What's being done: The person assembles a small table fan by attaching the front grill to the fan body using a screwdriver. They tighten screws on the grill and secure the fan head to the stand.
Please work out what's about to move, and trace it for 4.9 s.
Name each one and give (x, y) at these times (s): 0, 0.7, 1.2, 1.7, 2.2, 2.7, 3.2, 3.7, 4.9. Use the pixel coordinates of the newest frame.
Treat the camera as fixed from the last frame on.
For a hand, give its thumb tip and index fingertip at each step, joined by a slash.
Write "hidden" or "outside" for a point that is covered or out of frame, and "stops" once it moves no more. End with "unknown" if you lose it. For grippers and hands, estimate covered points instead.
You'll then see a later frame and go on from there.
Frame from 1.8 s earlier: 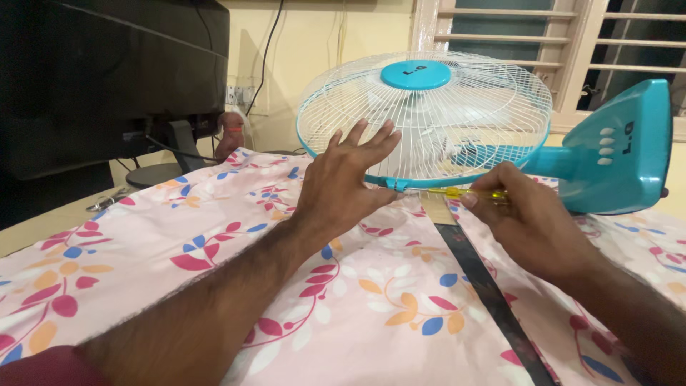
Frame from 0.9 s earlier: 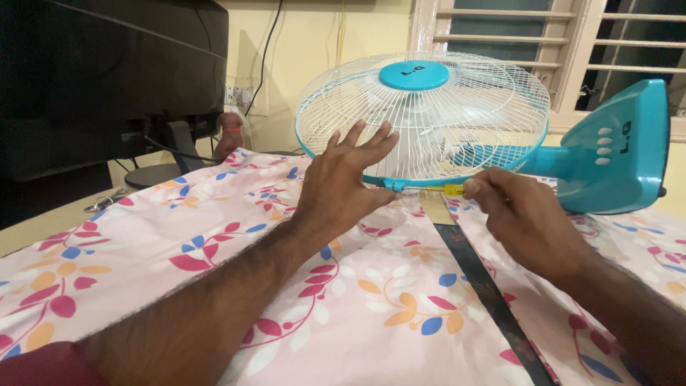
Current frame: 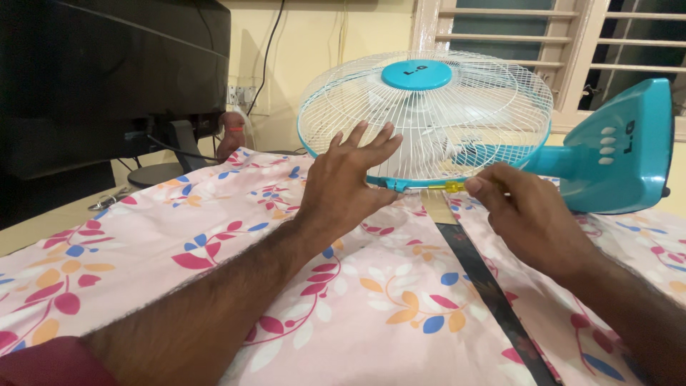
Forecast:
turquoise and white table fan: (451, 139) (449, 140) (451, 140) (452, 142) (445, 148) (446, 147) (446, 145) (447, 144) (427, 143)
yellow-handled screwdriver: (457, 187) (457, 193) (458, 196) (509, 165) (550, 137) (562, 146) hidden hidden outside
left hand: (391, 198)/(399, 137) (389, 195)/(398, 136) (393, 193)/(403, 136) (387, 193)/(403, 146) (373, 148)/(351, 121) (324, 134)/(303, 162) (321, 142)/(301, 175) (328, 128)/(345, 152) outside/(343, 19)
right hand: (468, 182)/(481, 197) (465, 195)/(480, 193) (469, 174)/(477, 218) (538, 146)/(523, 204) (506, 170)/(539, 168) (505, 184)/(486, 170) (612, 153)/(635, 157) (607, 187)/(644, 166) (615, 124)/(606, 126)

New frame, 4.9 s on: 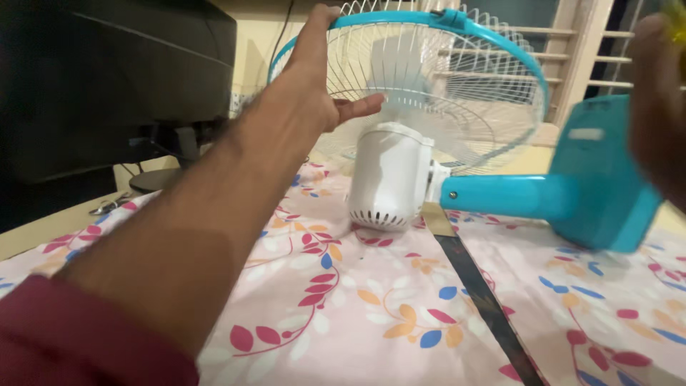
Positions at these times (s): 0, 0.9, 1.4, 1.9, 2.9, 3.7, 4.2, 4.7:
turquoise and white table fan: (429, 155) (420, 156) (436, 137) (454, 121) (424, 153) (423, 156) (422, 150) (422, 148)
yellow-handled screwdriver: (675, 21) (452, 192) (470, 176) (495, 138) (457, 98) hidden hidden hidden
left hand: (333, 9)/(350, 34) (414, 197)/(376, 192) (437, 151)/(373, 152) (477, 87)/(387, 35) (397, 118)/(360, 65) (408, 172)/(421, 90) (396, 164)/(393, 67) (398, 167)/(388, 66)
right hand: (613, 142)/(605, 144) (459, 219)/(453, 176) (464, 196)/(470, 149) (473, 166)/(490, 124) (483, 129)/(472, 110) (486, 147)/(488, 104) (484, 157)/(471, 114) (493, 157)/(484, 143)

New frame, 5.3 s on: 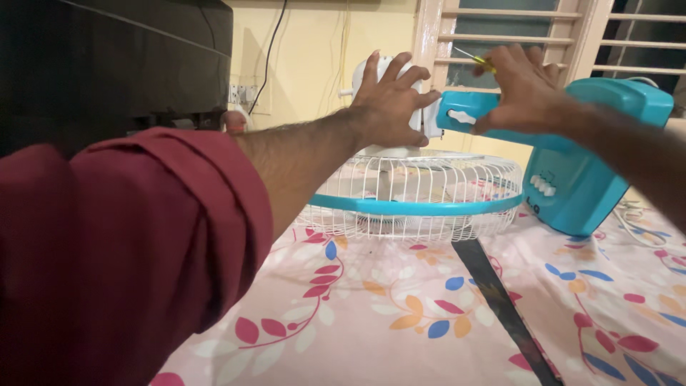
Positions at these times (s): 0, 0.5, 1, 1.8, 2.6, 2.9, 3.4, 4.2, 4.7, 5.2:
yellow-handled screwdriver: (485, 64) (464, 110) (483, 86) (466, 107) (462, 122) (459, 125) (458, 121) hidden hidden (463, 116)
left hand: (420, 146)/(435, 95) (418, 146)/(434, 95) (417, 149)/(434, 97) (415, 147)/(434, 101) (439, 130)/(430, 96) (436, 120)/(431, 98) (436, 122)/(431, 97) (436, 121)/(428, 101) (431, 120)/(428, 103) (427, 121)/(430, 109)
right hand: (479, 131)/(482, 78) (452, 120)/(485, 118) (462, 109)/(458, 130) (451, 122)/(483, 126) (465, 130)/(479, 141) (466, 129)/(479, 138) (467, 127)/(480, 138) (476, 137)/(473, 134) (461, 118)/(472, 136) (464, 128)/(474, 134)

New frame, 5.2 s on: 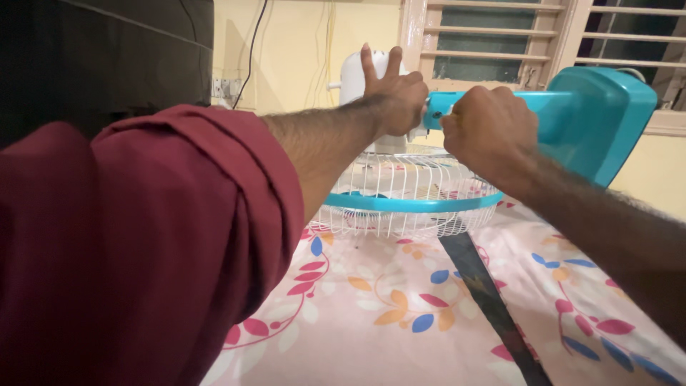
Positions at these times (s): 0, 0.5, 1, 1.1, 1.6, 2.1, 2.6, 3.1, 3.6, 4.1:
yellow-handled screwdriver: (449, 110) (473, 111) (497, 112) (585, 103) (661, 98) (662, 75) (654, 63) (639, 72) (654, 85) (537, 97)
left hand: (414, 116)/(417, 104) (436, 109)/(417, 106) (434, 107)/(419, 102) (435, 107)/(420, 102) (430, 115)/(421, 100) (424, 136)/(436, 93) (413, 146)/(431, 93) (406, 150)/(434, 94) (412, 145)/(438, 101) (413, 144)/(435, 93)
right hand: (450, 123)/(460, 129) (453, 123)/(462, 128) (490, 117)/(503, 128) (559, 112)/(568, 134) (573, 133)/(618, 114) (587, 140)/(594, 116) (577, 132)/(608, 107) (579, 142)/(604, 115) (590, 152)/(588, 135) (498, 105)/(507, 116)

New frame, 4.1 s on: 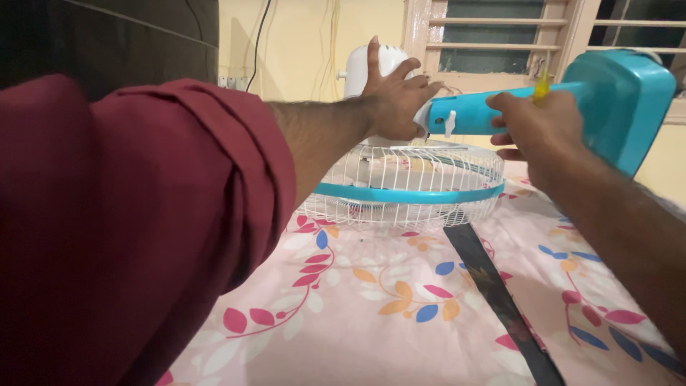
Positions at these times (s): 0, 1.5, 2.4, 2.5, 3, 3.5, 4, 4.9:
yellow-handled screwdriver: (541, 88) (566, 104) (570, 109) (570, 110) (573, 99) (578, 87) (581, 96) (486, 93)
left hand: (417, 138)/(438, 86) (337, 73)/(339, 87) (342, 62)/(341, 82) (343, 62)/(343, 84) (391, 103)/(365, 107) (387, 123)/(358, 109) (429, 134)/(437, 87) (416, 129)/(425, 103)
right hand: (502, 97)/(511, 108) (517, 92)/(515, 106) (519, 83)/(519, 103) (520, 85)/(521, 104) (528, 81)/(525, 102) (499, 87)/(508, 94) (514, 77)/(507, 100) (477, 101)/(478, 124)

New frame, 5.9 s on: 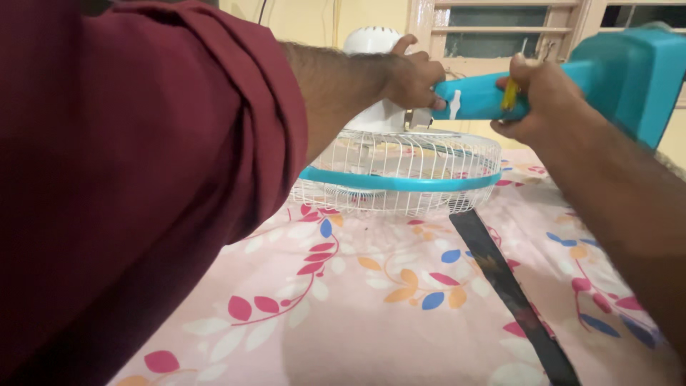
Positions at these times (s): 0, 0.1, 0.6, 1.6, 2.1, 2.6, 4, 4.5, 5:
yellow-handled screwdriver: (510, 93) (513, 98) (462, 98) (446, 111) (448, 110) hidden hidden hidden hidden
left hand: (440, 107)/(437, 87) (441, 101)/(437, 86) (442, 93)/(435, 81) (442, 91)/(433, 77) (443, 92)/(435, 79) (443, 91)/(434, 74) (408, 108)/(428, 73) (406, 93)/(432, 54) (408, 102)/(448, 47)
right hand: (517, 56)/(513, 72) (515, 66)/(510, 83) (472, 104)/(481, 122) (454, 116)/(469, 116) (459, 117)/(470, 115) (448, 114)/(467, 113) (510, 33)/(550, 30) (498, 18)/(509, 17) (494, 16)/(509, 11)

